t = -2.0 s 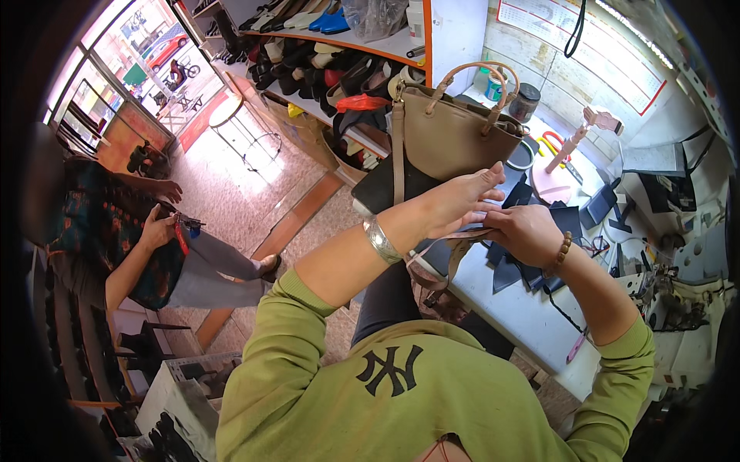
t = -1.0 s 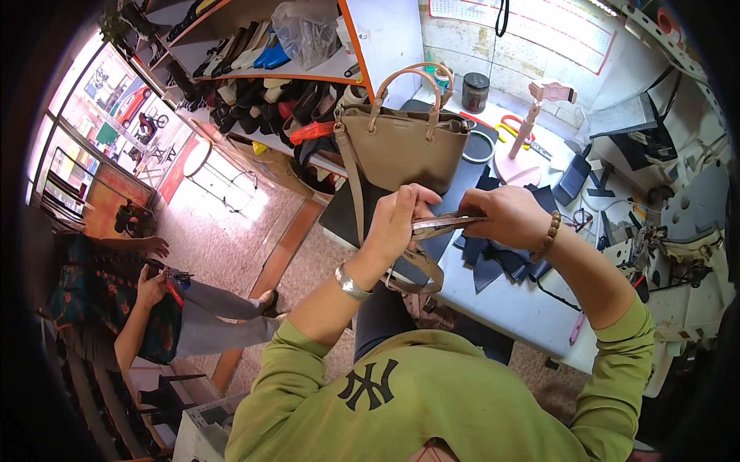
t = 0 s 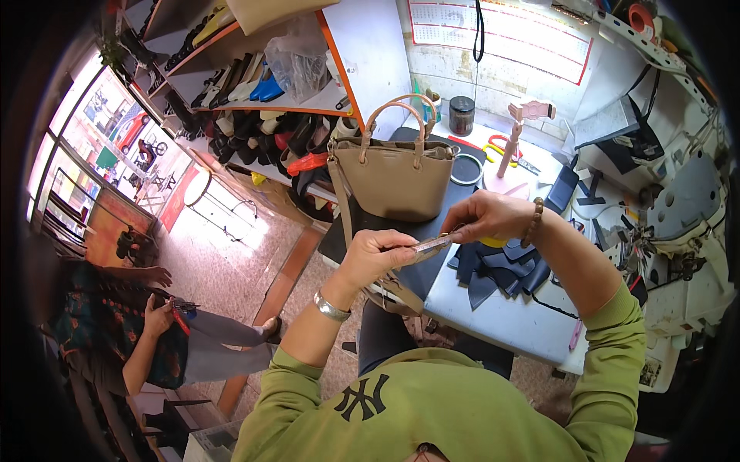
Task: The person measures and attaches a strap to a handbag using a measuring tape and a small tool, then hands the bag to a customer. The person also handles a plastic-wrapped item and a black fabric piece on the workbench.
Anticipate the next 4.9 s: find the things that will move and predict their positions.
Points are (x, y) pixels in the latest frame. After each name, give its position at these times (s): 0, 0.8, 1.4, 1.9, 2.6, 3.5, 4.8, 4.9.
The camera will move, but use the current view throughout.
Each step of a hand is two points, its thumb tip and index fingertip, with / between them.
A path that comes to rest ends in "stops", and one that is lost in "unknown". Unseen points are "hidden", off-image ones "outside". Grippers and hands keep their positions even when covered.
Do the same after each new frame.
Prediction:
tan leather shoulder strap: (405, 293) (413, 290) (418, 277) (423, 267) (415, 271) (413, 266) (405, 300) (409, 299)
yellow tape measure: (494, 241) (473, 236) (460, 232) (437, 240) (428, 247) (421, 242) (396, 255) (400, 252)
left hand: (411, 254)/(416, 243) (435, 236)/(442, 242) (405, 210)/(419, 213) (386, 192)/(401, 187) (380, 190)/(395, 187) (372, 192)/(394, 187) (362, 203)/(379, 173) (366, 200)/(383, 172)
right hand: (451, 244)/(444, 237) (438, 234)/(440, 229) (432, 215)/(440, 221) (419, 211)/(419, 227) (416, 222)/(411, 232) (412, 219)/(406, 226) (394, 231)/(391, 233) (397, 226)/(392, 230)

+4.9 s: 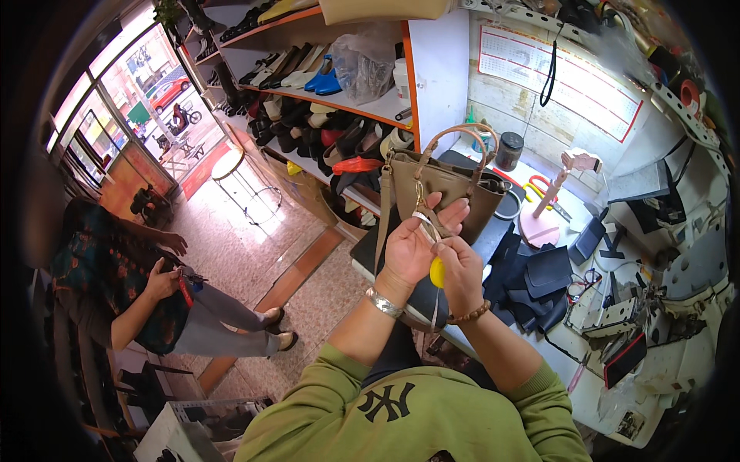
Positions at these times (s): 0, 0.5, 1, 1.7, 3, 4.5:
tan leather shoulder strap: (439, 318) (449, 304) (448, 306) (448, 305) (447, 319) (425, 333)
yellow tape measure: (438, 271) (451, 266) (451, 269) (453, 271) (474, 274) (471, 285)
left hand: (418, 215)/(439, 192) (423, 220)/(447, 208) (428, 210)/(445, 216) (426, 207)/(445, 216) (471, 229)/(485, 227) (394, 181)/(398, 181)
right hand: (440, 246)/(435, 250) (451, 242)/(444, 246) (450, 245)/(444, 248) (452, 248)/(445, 251) (473, 242)/(471, 245) (467, 257)/(469, 263)

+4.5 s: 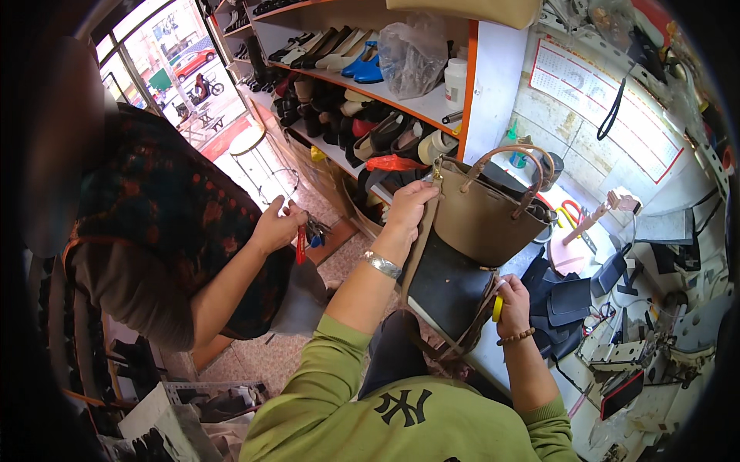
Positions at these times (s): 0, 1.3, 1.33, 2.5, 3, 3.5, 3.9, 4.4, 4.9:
tan leather shoulder strap: (445, 350) (470, 332) (469, 336) (340, 194) stops
yellow tape measure: (497, 307) (506, 306) (506, 306) (580, 396) (623, 427) (557, 412) (501, 412) (545, 417) (584, 430)
left hand: (435, 189)/(438, 190) (484, 287)/(472, 256) (492, 302)/(483, 271) (453, 371)/(451, 369) (388, 330)/(384, 326) (469, 379)/(467, 374) (485, 386)/(486, 380) (474, 370)/(472, 366) (495, 389)/(504, 372)
right hand: (497, 278)/(499, 284) (512, 271)/(510, 277) (513, 271)/(512, 277) (595, 374)/(587, 380) (631, 418)/(627, 419) (569, 386)/(571, 380) (491, 387)/(494, 362) (547, 388)/(542, 387) (513, 391)/(519, 378)

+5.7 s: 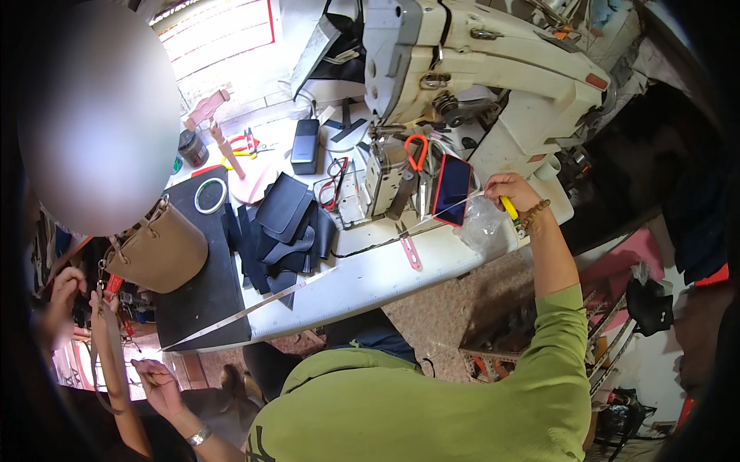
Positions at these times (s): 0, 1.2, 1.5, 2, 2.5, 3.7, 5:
yellow tape measure: (509, 208) (490, 208) (491, 194) (484, 201) (475, 227) hidden (422, 254)
left hand: (139, 374)/(133, 361) (153, 357)/(155, 356) (144, 364)/(142, 361) (136, 357)/(141, 359) (150, 355)/(150, 358) (201, 332)/(201, 332) (378, 271)/(381, 240)
right hand: (487, 193)/(486, 196) (495, 173)/(498, 176) (478, 179)/(479, 181) (471, 184)/(475, 183) (476, 205)/(477, 205) (437, 238)/(438, 234) (409, 217)/(401, 217)

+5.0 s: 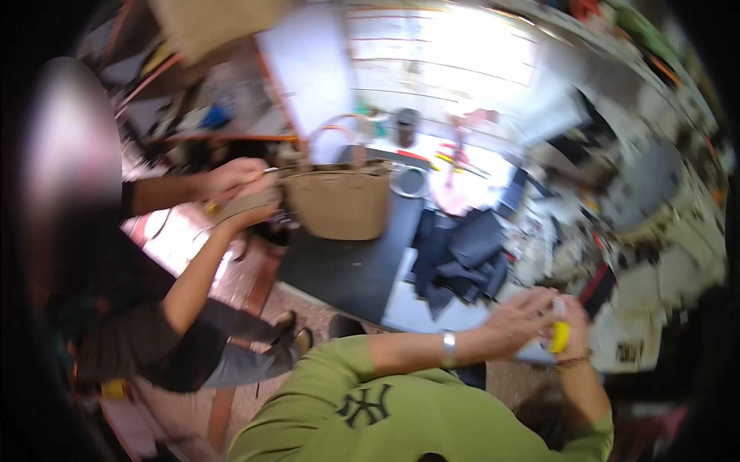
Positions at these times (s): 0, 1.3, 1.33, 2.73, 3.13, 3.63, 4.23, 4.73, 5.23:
plain tan handbag: (338, 201) (331, 206) (333, 206) (341, 200) (341, 200) (340, 201) (341, 213) stops
left hand: (532, 335)/(554, 313) (333, 300)/(328, 291) (332, 303)/(327, 294) (320, 325)/(315, 320) (310, 326)/(305, 319) (319, 330)/(313, 326) (320, 336)/(314, 330) (323, 322)/(318, 318) (368, 340)/(364, 342)
right hand: (568, 304)/(562, 299) (296, 160)/(291, 159) (297, 161)/(293, 160) (310, 144)/(301, 132) (374, 149)/(382, 116) (374, 193)/(380, 174) (365, 203)/(368, 182) (388, 202)/(390, 158) (389, 250)/(411, 215)

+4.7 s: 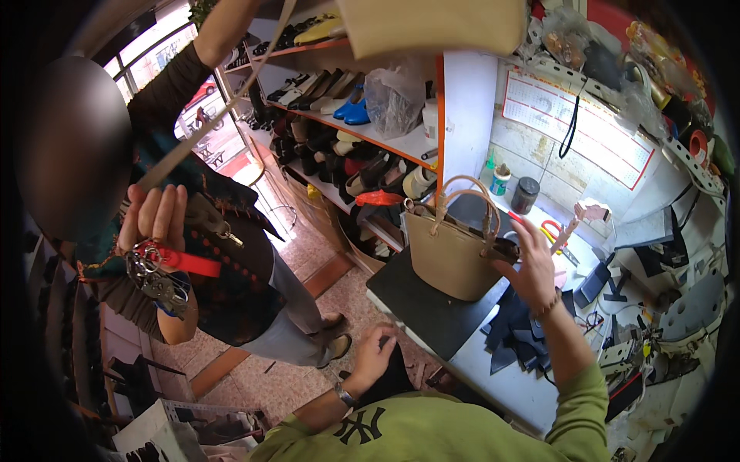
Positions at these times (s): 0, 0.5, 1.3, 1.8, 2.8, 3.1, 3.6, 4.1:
plain tan handbag: (454, 256) (454, 256) (483, 242) stops
left hand: (394, 339)/(391, 334) (424, 369)/(419, 369) (416, 374)/(413, 372) (424, 373)/(414, 381) (416, 376)/(413, 375) (411, 381)/(407, 377) (251, 364)/(245, 352) (256, 379)/(256, 375)
right hand: (503, 260)/(520, 224) (480, 299)/(507, 275) (512, 251)/(523, 240) (472, 331)/(487, 312) (439, 349)/(436, 342) (435, 349)/(432, 339) (381, 328)/(376, 321) (347, 327)/(343, 318)

